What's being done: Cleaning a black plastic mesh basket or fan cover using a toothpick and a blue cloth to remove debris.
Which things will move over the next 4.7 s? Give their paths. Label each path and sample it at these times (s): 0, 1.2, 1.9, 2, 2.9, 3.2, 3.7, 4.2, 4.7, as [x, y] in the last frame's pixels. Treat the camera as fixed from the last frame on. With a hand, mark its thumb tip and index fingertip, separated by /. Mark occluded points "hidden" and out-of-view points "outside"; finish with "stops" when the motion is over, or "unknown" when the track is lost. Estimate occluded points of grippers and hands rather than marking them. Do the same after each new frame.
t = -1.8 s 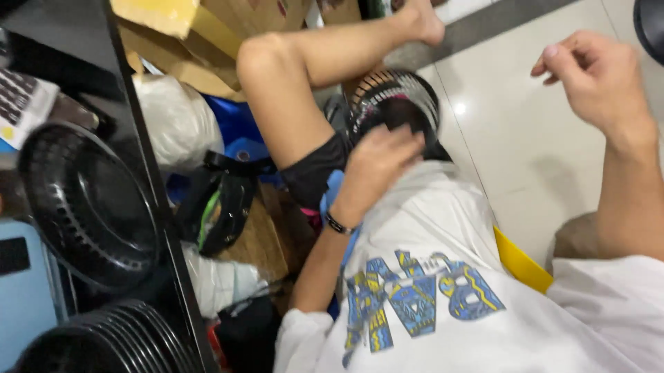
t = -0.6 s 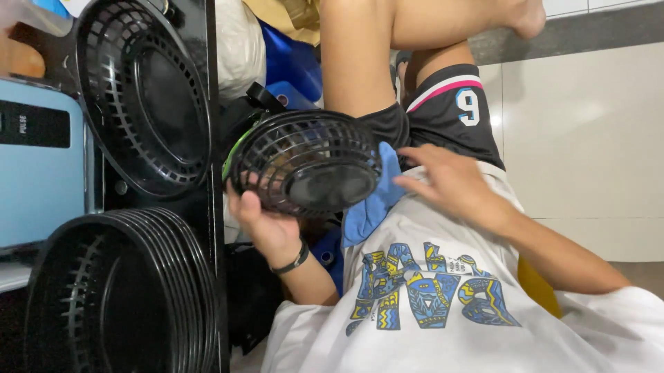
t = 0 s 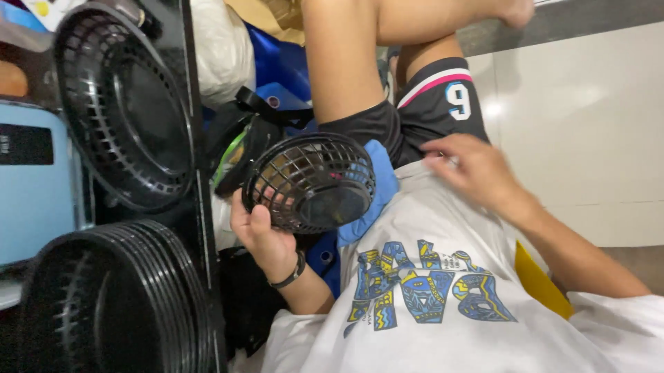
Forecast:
black plastic mesh basket: [309, 183] [348, 194] [358, 198] [357, 197] [359, 199] [362, 199] [359, 196] [349, 193] [354, 190]
blue cloth: [376, 192] [405, 180] [401, 170] [401, 169] [404, 166] [408, 166] [416, 175] [413, 174] [393, 161]
left hand: [257, 204]/[257, 193] [343, 170]/[342, 165] [364, 173]/[362, 165] [363, 171]/[361, 163] [369, 173]/[366, 164] [374, 174]/[367, 167] [362, 172]/[350, 176] [342, 174]/[330, 182] [347, 168]/[338, 176]
right hand: [427, 158]/[427, 143] [386, 160]/[385, 137] [379, 145]/[375, 143] [377, 144]/[373, 142] [385, 151]/[381, 147] [391, 151]/[393, 147] [397, 169]/[401, 162] [384, 169]/[387, 164] [373, 141]/[385, 141]

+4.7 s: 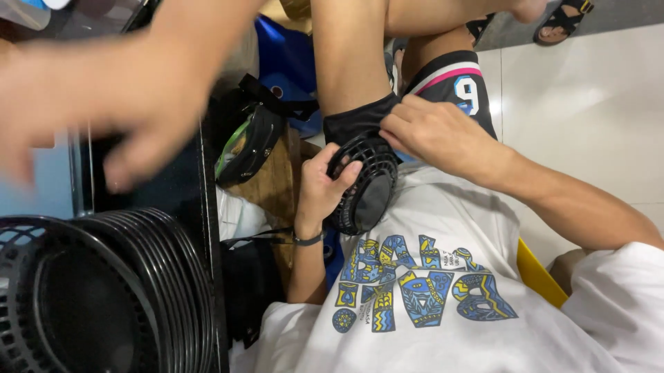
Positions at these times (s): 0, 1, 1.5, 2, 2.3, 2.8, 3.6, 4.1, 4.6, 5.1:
black plastic mesh basket: [363, 184] [390, 179] [395, 178] [395, 180] [398, 179] [385, 177] [386, 183] [393, 173] [379, 193] [385, 190]
blue cloth: [405, 155] [448, 138] [441, 151] [440, 152] [427, 143] [434, 156] [429, 132] [428, 125] [433, 155] [410, 170]
left hand: [358, 161]/[347, 170] [397, 177]/[387, 157] [402, 183]/[391, 167] [402, 182]/[392, 167] [407, 182]/[395, 168] [393, 181]/[381, 164] [401, 183]/[391, 164] [392, 204]/[383, 167] [392, 209]/[379, 189] [390, 206]/[375, 192]
right hand: [385, 134]/[397, 135] [434, 132]/[424, 115] [429, 136]/[424, 130] [441, 139]/[425, 130] [431, 137]/[426, 139] [435, 168]/[425, 167] [407, 141]/[399, 148] [414, 140]/[400, 132] [388, 192]/[371, 181] [405, 176]/[396, 158]

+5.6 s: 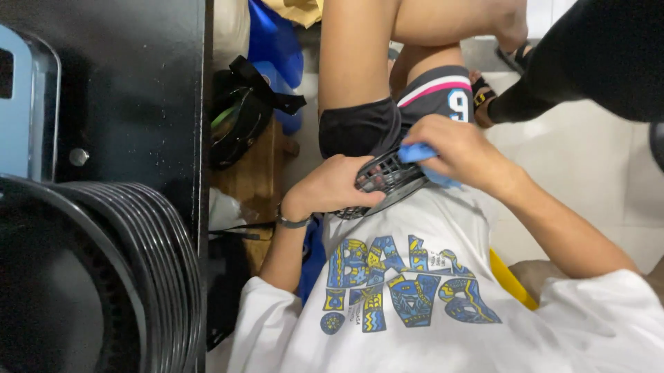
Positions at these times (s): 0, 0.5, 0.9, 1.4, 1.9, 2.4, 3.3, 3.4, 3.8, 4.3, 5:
black plastic mesh basket: [384, 182] [391, 179] [387, 193] [398, 167] [417, 186] [415, 160] [405, 152] [407, 162] [368, 149] [354, 152] [357, 121]
blue cloth: [425, 162] [451, 158] [419, 168] [448, 156] [452, 165] [457, 118] [450, 119] [438, 119] [416, 136] [416, 141] [460, 137]
left hand: [383, 192]/[370, 189] [380, 198]/[368, 183] [400, 154]/[372, 181] [362, 151]/[356, 175] [420, 151]/[388, 179] [388, 111]/[405, 141] [378, 114]/[381, 148] [391, 119]/[385, 158] [323, 121]/[342, 135] [254, 126]/[311, 108] [280, 124]/[294, 119]
right hand: [408, 158]/[406, 146] [437, 139]/[437, 128] [405, 165]/[403, 156] [436, 144]/[437, 138] [443, 157]/[434, 150] [436, 113]/[444, 95] [432, 102]/[437, 94] [419, 103]/[423, 95] [401, 116]/[405, 111] [396, 124]/[399, 117] [465, 83]/[464, 84]

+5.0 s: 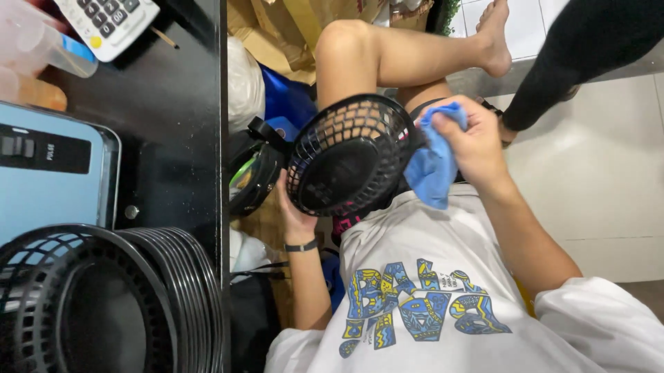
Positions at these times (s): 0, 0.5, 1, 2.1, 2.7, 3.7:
black plastic mesh basket: [350, 155] [366, 161] [376, 179] [376, 189] [346, 190] [333, 201]
blue cloth: [434, 157] [437, 152] [402, 129] [404, 164] [384, 174] [401, 198]
left hand: [283, 166]/[295, 160] [309, 179]/[327, 169] [349, 139]/[360, 158] [341, 145]/[348, 183] [294, 178]/[311, 193] [270, 212]/[287, 196]
right hand: [427, 112]/[428, 113] [421, 113]/[417, 119] [382, 123]/[381, 113] [392, 151]/[381, 146] [367, 161]/[367, 154] [388, 187]/[388, 184]

